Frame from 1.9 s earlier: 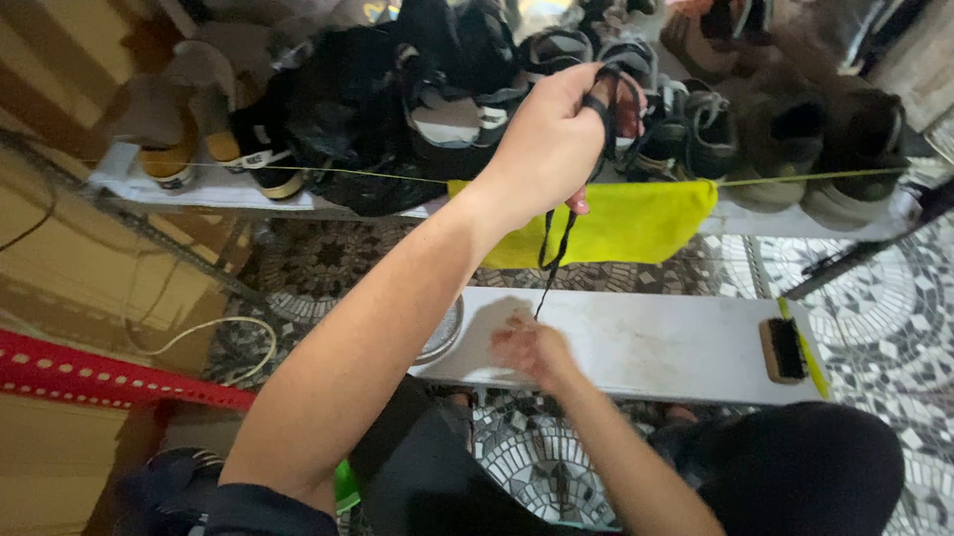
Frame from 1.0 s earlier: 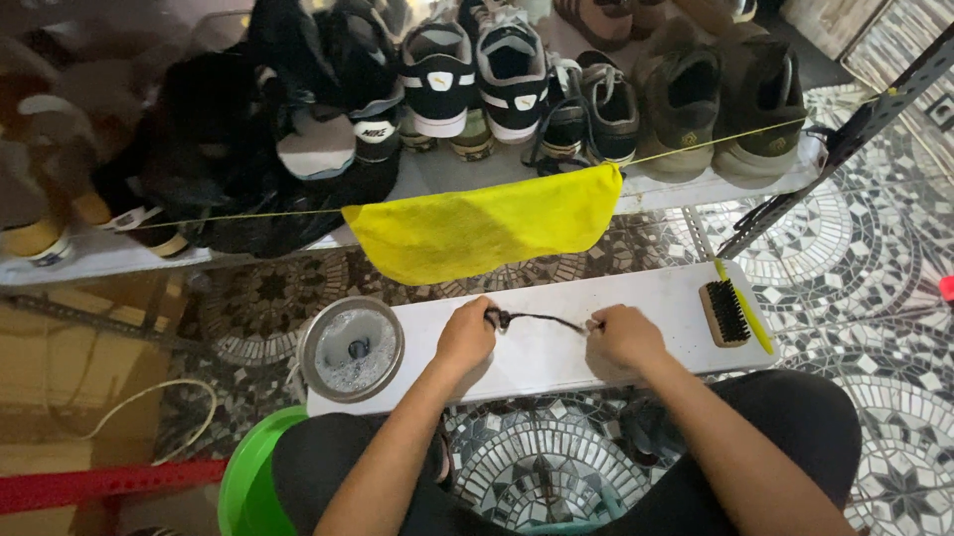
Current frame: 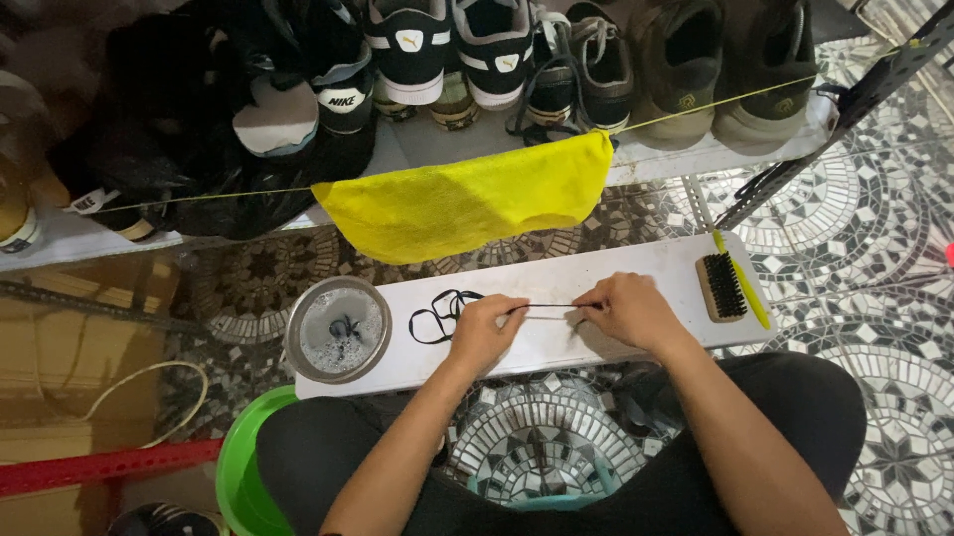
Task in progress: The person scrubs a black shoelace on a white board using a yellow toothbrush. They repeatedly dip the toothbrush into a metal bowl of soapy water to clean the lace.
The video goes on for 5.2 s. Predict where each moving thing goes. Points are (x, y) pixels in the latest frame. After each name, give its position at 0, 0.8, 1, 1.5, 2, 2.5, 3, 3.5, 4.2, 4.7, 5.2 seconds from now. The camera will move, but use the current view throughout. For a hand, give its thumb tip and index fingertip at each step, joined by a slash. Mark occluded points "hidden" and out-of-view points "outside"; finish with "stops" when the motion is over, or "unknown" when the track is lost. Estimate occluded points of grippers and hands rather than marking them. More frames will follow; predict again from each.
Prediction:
black shoelace: (465, 305) (496, 329) (488, 327) (510, 308) (491, 311) (490, 326) (472, 324) stops
yellow toothbrush: (742, 280) (742, 280) (742, 280) (742, 280) (742, 280) (742, 280) (736, 273) (794, 263) (607, 309) (636, 301) (613, 311)
left hand: (522, 309)/(530, 302) (488, 312)/(491, 297) (460, 310)/(462, 313) (502, 320)/(504, 299) (476, 318)/(476, 320) (477, 321)/(475, 317) (567, 356)/(547, 316) (577, 375)/(561, 334) (585, 375)/(574, 306) (580, 367)/(573, 306) (579, 366)/(573, 306)
right hand: (585, 310)/(580, 306) (626, 306)/(617, 305) (619, 304)/(612, 304) (615, 296)/(603, 286) (608, 296)/(604, 288) (608, 322)/(607, 301) (753, 294)/(769, 284) (775, 317)/(810, 302) (623, 352)/(619, 322) (642, 350)/(641, 326) (626, 359)/(622, 324)

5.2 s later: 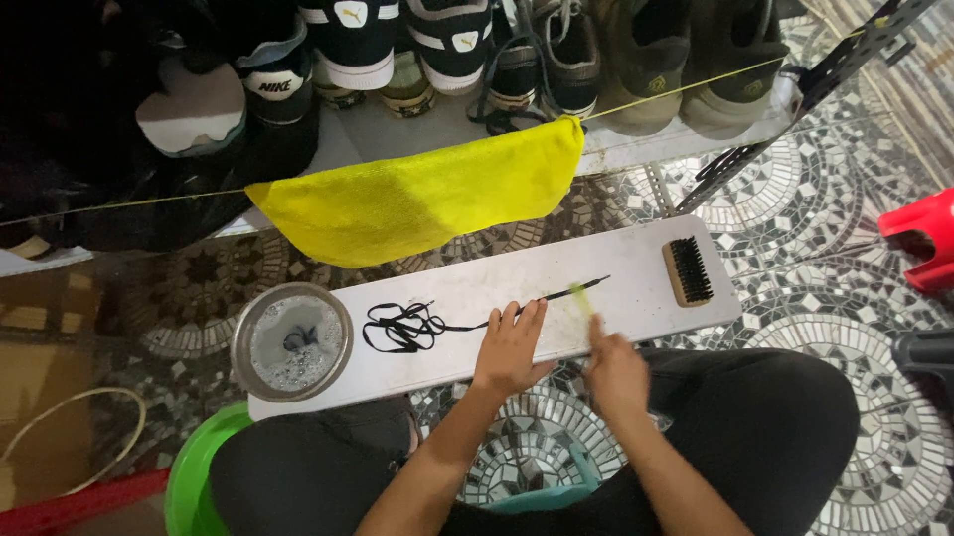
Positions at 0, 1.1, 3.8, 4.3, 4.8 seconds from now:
black shoelace: (444, 326) (444, 327) (391, 371) (391, 371) (430, 335)
yellow toothbrush: (584, 305) (594, 298) (313, 360) (382, 295) (580, 289)
right hand: (599, 354)/(594, 318) (609, 349)/(603, 314) (350, 339)/(340, 346) (426, 302)/(409, 296) (601, 344)/(593, 318)

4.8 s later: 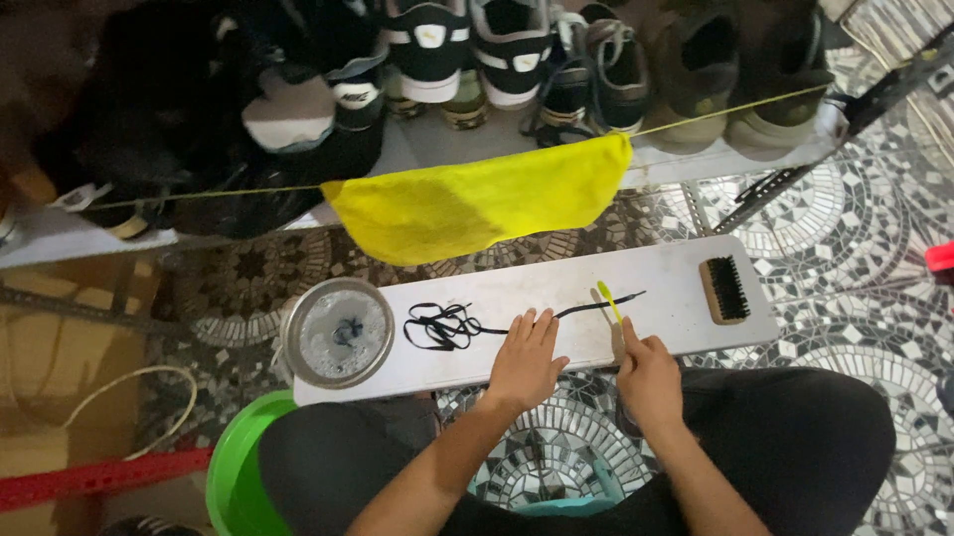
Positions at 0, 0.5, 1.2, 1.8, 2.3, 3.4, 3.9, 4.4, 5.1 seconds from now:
black shoelace: (477, 329) (501, 314) (486, 319) (497, 312) (497, 310) (495, 313) (497, 310) (489, 327) (491, 337)
yellow toothbrush: (611, 304) (605, 322) (634, 310) (623, 314) (630, 314) (607, 321) (612, 315) (604, 317) (617, 316)
left hand: (568, 359)/(555, 324) (603, 354)/(584, 306) (598, 378)/(582, 305) (604, 374)/(591, 303) (606, 372)/(591, 303) (606, 373)/(580, 303) stops

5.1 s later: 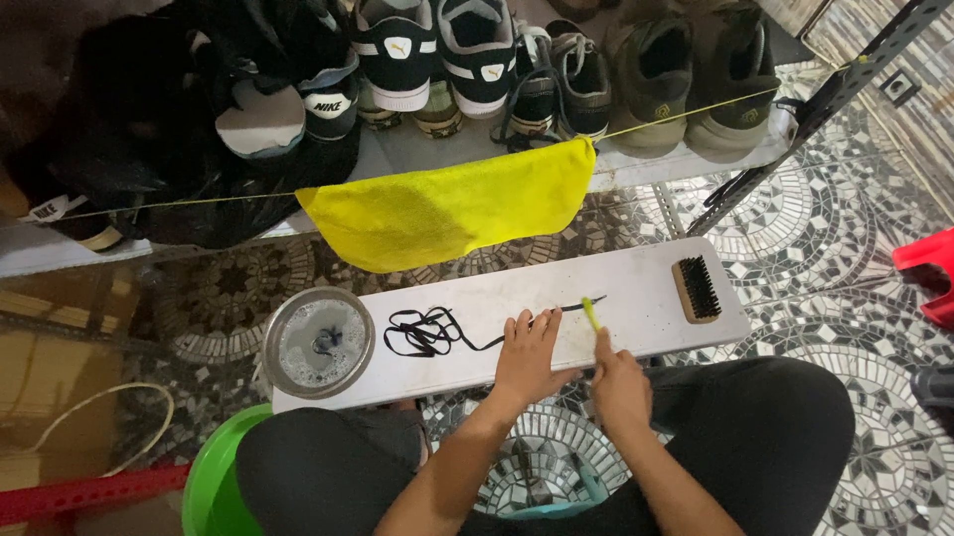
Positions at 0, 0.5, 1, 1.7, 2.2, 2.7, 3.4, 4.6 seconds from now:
yellow toothbrush: (593, 319) (580, 321) (572, 326) (577, 329) (579, 328) (587, 327) stops
left hand: (579, 373)/(559, 312) (579, 372)/(559, 313) (581, 371)/(559, 312) (581, 374)/(558, 312) (582, 374)/(559, 311) (580, 375)/(558, 311) (580, 375)/(558, 313) (601, 310)/(590, 313)

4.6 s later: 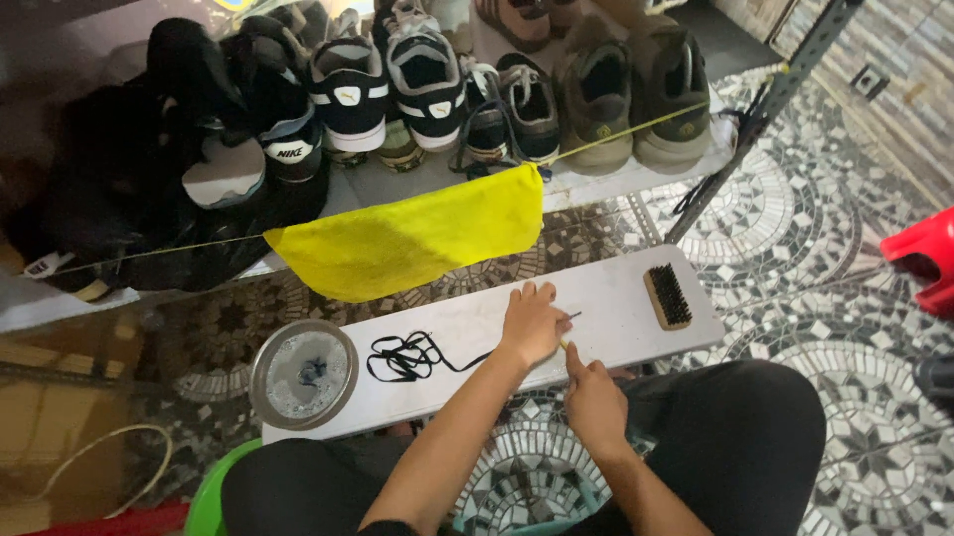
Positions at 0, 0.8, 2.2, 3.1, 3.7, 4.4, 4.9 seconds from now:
yellow toothbrush: (563, 342) (570, 329) (572, 323) (568, 330) (553, 339) (570, 327) (572, 329)
left hand: (573, 321)/(565, 324) (556, 349)/(543, 319) (551, 387)/(540, 328) stops

